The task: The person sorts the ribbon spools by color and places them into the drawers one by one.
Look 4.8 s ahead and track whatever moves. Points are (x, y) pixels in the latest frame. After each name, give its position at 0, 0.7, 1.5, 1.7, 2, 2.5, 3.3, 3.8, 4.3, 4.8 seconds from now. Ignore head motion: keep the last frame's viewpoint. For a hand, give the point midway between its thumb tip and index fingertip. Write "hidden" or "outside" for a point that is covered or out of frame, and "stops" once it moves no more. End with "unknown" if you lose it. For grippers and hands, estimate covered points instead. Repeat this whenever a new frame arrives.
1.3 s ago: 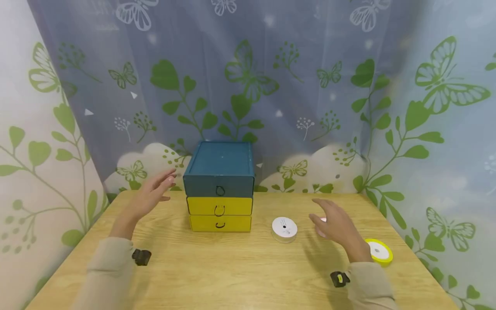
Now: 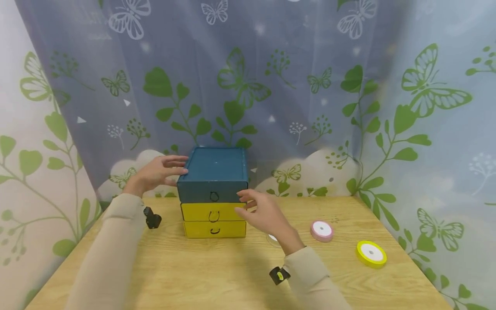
blue drawer with black loop handle: (213, 192) (213, 192) (212, 192) (212, 193) (212, 195) (211, 200) (209, 209) (209, 210) (209, 212) (208, 216)
right hand: (237, 200) (217, 196) (217, 197) (217, 199) (216, 203) (215, 211) (214, 223) (214, 224) (215, 230) (214, 238)

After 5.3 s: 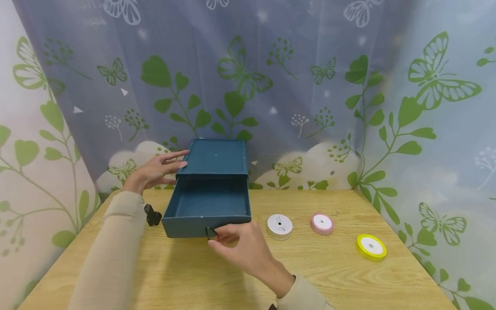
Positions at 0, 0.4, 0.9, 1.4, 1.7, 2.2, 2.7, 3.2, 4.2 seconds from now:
right hand: (213, 235) (212, 238) (211, 241) (221, 233) (241, 217) (264, 203) (270, 211) (277, 218) (274, 223)

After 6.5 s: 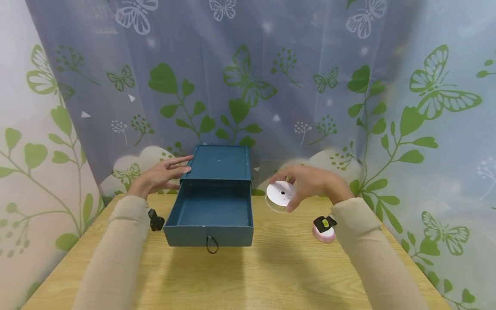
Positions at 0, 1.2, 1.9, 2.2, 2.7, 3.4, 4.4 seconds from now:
white ribbon spool: (281, 195) (242, 187) (222, 190) (217, 194) (214, 202) (218, 212) (218, 209)
right hand: (278, 196) (240, 188) (221, 191) (215, 195) (213, 201) (214, 201) (218, 201)

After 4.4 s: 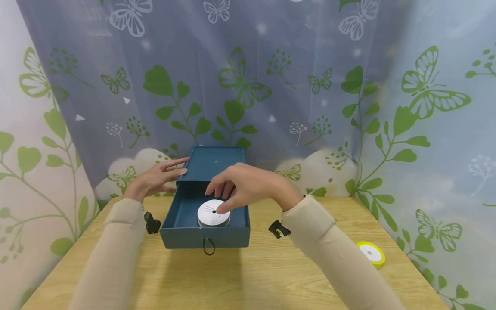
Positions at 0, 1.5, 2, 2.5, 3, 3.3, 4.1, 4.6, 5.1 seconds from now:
blue drawer with black loop handle: (205, 224) (205, 224) (206, 224) (207, 222) (208, 220) (208, 217) (209, 207) (210, 201) (210, 198)
right hand: (214, 202) (213, 244) (213, 249) (217, 245) (219, 238) (219, 234) (220, 218) (220, 211) (219, 206)

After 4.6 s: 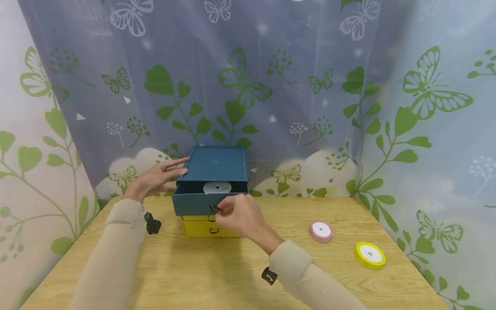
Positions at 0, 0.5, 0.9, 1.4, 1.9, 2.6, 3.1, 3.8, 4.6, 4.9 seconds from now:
blue drawer with black loop handle: (210, 201) (210, 198) (211, 197) (212, 194) stops
right hand: (220, 211) (219, 207) (219, 204) (219, 201) (219, 197) (218, 197) (221, 203) (219, 213) (216, 217) (216, 218)

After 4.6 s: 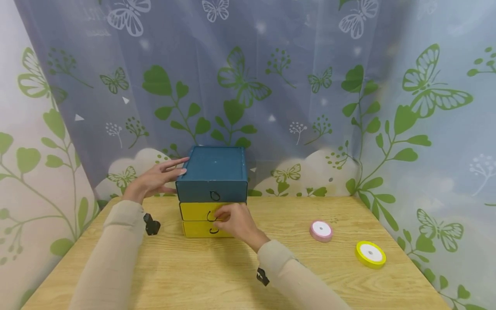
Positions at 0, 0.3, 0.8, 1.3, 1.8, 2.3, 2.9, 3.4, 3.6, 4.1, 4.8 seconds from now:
yellow drawer with black loop handle: (213, 212) (213, 212) (213, 212) (213, 213) (213, 215) (213, 217) (212, 220) (212, 221) (212, 222) (211, 224) (211, 228)
right hand: (215, 217) (215, 218) (214, 216) (215, 216) (215, 220) (214, 224) (214, 229) (214, 231) (214, 232) (214, 237) (214, 244)

